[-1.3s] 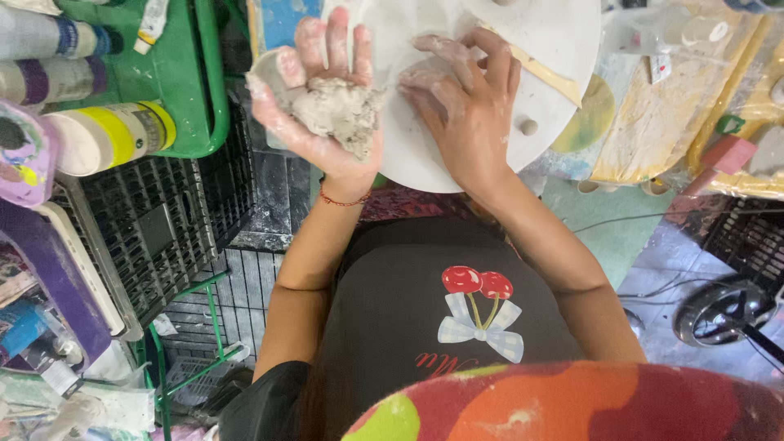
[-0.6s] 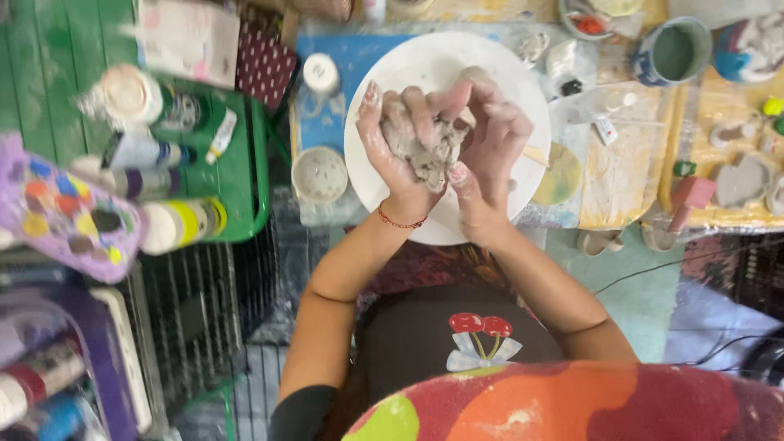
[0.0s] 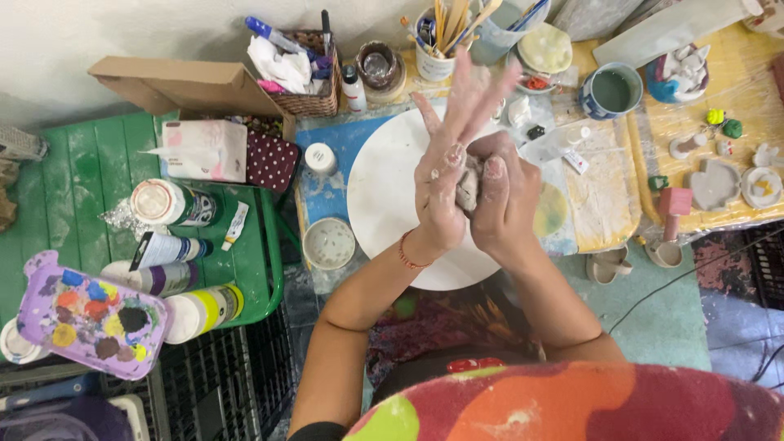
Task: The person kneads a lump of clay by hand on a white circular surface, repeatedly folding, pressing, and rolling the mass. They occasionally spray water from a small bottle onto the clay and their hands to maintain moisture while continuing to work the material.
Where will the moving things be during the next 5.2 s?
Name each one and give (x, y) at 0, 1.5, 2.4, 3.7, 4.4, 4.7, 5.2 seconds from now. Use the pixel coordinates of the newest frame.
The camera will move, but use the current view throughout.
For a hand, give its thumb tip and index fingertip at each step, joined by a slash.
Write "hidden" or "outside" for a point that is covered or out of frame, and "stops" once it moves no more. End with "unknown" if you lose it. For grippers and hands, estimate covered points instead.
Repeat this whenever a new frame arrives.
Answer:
large lump of gray clay: (469, 184) (426, 87) (404, 43) (541, 84) (641, 81) (573, 89) (548, 120)
left hand: (449, 152)/(487, 93) outside/(430, 56) outside/(424, 17) (589, 89)/(549, 31) outside/(501, 52) outside (517, 67)/(612, 74)
right hand: (494, 158)/(474, 160) (621, 50)/(603, 54) (477, 143)/(425, 26) (653, 19)/(602, 58) outside/(666, 37) (707, 33)/(653, 21) (684, 139)/outside

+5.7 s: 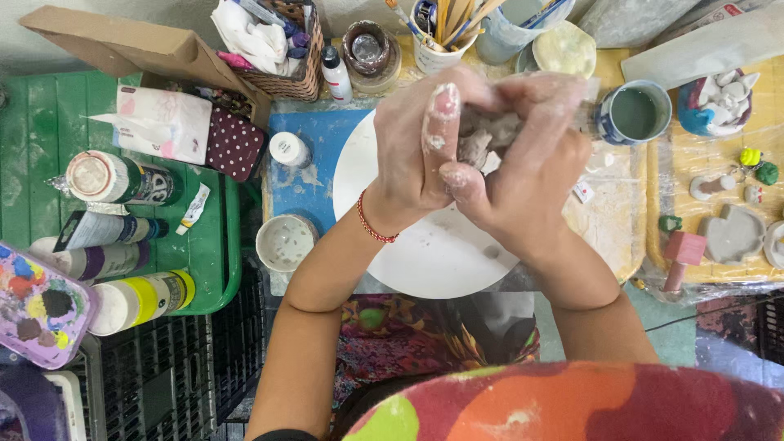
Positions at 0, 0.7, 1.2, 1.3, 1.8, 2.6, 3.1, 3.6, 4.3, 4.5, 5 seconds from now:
large lump of gray clay: (486, 137) (479, 101) (489, 102) (497, 115) (504, 119) (506, 107) (519, 129) (533, 131) (486, 125) (484, 125) (539, 106)
left hand: (454, 124)/(482, 100) (449, 79)/(450, 64) (428, 53)/(452, 51) (449, 66)/(463, 61) (470, 81)/(469, 52) (470, 82)/(464, 40) (469, 83)/(476, 63) (454, 92)/(481, 116) (482, 73)/(464, 107) (464, 63)/(451, 97) (410, 48)/(425, 77)
right hand: (439, 167)/(526, 79) (489, 83)/(496, 57) (539, 78)/(558, 29) (494, 106)/(530, 45) (500, 92)/(524, 75) (461, 109)/(505, 90) (499, 91)/(502, 111) (576, 89)/(584, 79) (500, 144)/(541, 97) (487, 116)/(531, 96) (592, 69)/(568, 57)

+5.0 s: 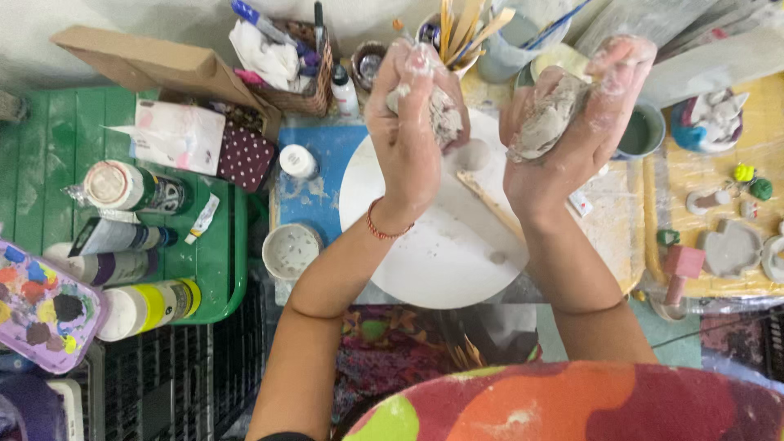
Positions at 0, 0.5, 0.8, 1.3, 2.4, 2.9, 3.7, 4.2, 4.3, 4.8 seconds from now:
large lump of gray clay: (543, 119) (450, 125) (476, 127) (462, 136) (482, 116) (472, 113) (483, 117) (492, 140) (493, 140) (489, 115)
left hand: (425, 64)/(438, 91) (384, 79)/(459, 44) (420, 91)/(503, 70) (423, 110)/(466, 93) (453, 118)/(476, 67) (442, 73)/(457, 74) (443, 75)/(475, 81) (474, 86)/(492, 106) (477, 90)/(498, 100) (458, 60)/(485, 94)
right hand: (592, 86)/(569, 75) (461, 177)/(483, 85) (477, 173)/(527, 91) (434, 197)/(508, 78) (522, 102)/(502, 87) (507, 156)/(541, 56) (428, 200)/(519, 76) (458, 140)/(503, 139) (472, 141)/(505, 156) (532, 114)/(524, 108)

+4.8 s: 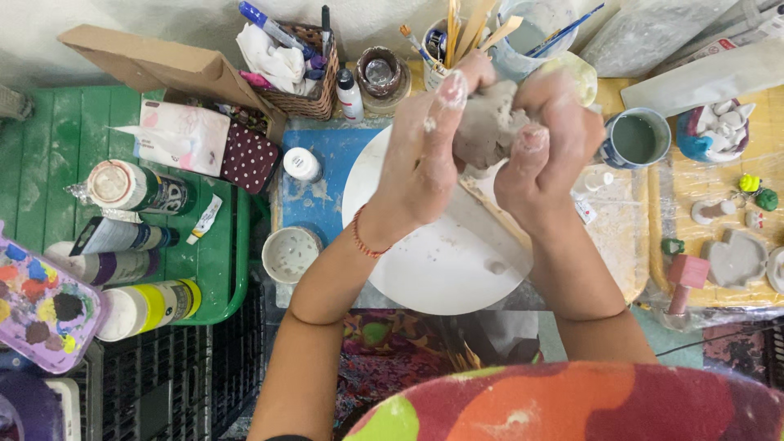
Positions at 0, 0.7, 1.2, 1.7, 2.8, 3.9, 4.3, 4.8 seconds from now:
large lump of gray clay: (488, 125) (483, 134) (442, 162) (445, 142) (421, 145) (513, 161) (581, 142) (462, 161)
left hand: (457, 71)/(484, 104) (472, 70)/(532, 47) (387, 101)/(436, 172) (381, 66)/(437, 128) (369, 70)/(434, 60) (403, 177)/(370, 68) (444, 101)/(472, 43) (391, 74)/(475, 106)
right hand: (532, 125)/(522, 117) (518, 96)/outside (433, 200)/(586, 49) (395, 184)/(467, 86) (479, 228)/(436, 108) (551, 157)/(482, 139) (658, 104)/(582, 120) (510, 257)/(493, 102)

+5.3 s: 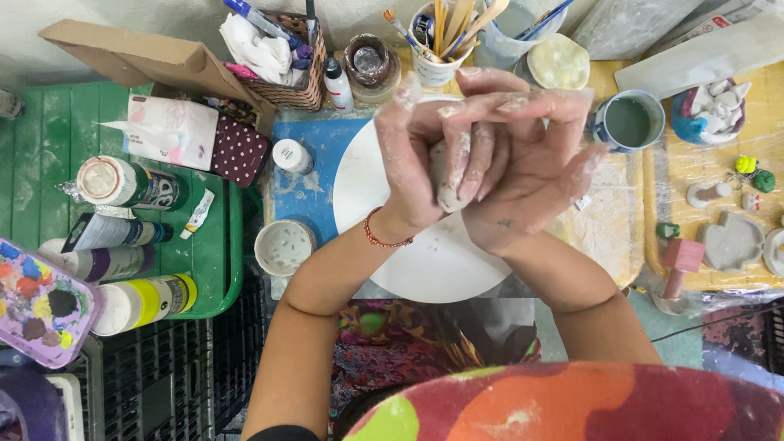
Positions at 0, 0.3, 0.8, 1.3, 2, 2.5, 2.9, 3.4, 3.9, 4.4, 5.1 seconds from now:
large lump of gray clay: (451, 172) (464, 178) (464, 171) (510, 146) (465, 174) (410, 175) (440, 152) (528, 130) (513, 135) (512, 150) (480, 55)
left hand: (389, 93)/(465, 173) (486, 135)/(488, 139) (414, 217)/(377, 86) (390, 117)/(416, 50) (412, 107)/(489, 171) (320, 113)/(407, 186) (368, 114)/(444, 28) (513, 185)/(503, 110) (485, 169)/(480, 98) (479, 172)/(487, 117) (495, 102)/(510, 66)
right hand: (608, 162)/(515, 118) (547, 113)/(508, 42) (422, 189)/(460, 134) (565, 97)/(552, 95) (611, 185)/(615, 88) (469, 164)/(512, 87) (435, 174)/(448, 97) (555, 119)/(559, 72) (505, 174)/(485, 133) (506, 175)/(495, 146) (732, 107)/(684, 66)

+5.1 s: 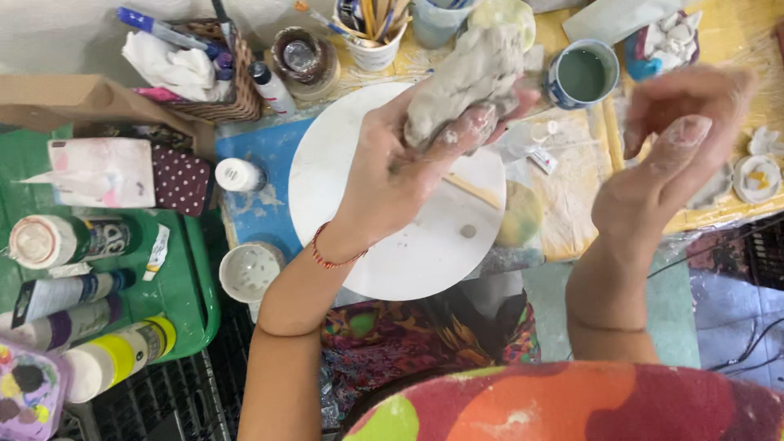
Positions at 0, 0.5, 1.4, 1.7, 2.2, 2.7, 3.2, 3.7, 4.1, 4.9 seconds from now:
large lump of gray clay: (466, 86) (404, 62) (395, 103) (412, 111) (402, 105) (386, 98) (380, 94) (377, 90) (373, 87) (364, 120)
small clear spray bottle: hidden (536, 115) (501, 172) (518, 196) (532, 195) (559, 178) (561, 213) (552, 203) (575, 175) (523, 198)
left hand: (480, 125)/(493, 94) (400, 84)/(415, 20) (342, 109)/(395, 43) (350, 111)/(440, 58) (347, 107)/(409, 51) (336, 96)/(391, 41) (331, 92)/(383, 39) (326, 88)/(377, 38) (324, 79)/(370, 23) (324, 83)/(363, 113)
right hand: (689, 124)/(651, 89) (525, 121)/(550, 94) (471, 182)/(485, 121) (477, 192)/(502, 158) (494, 193)/(527, 168) (517, 175)/(556, 141) (525, 217)/(550, 191) (511, 200)/(525, 179) (529, 171)/(558, 150) (494, 201)/(488, 171)

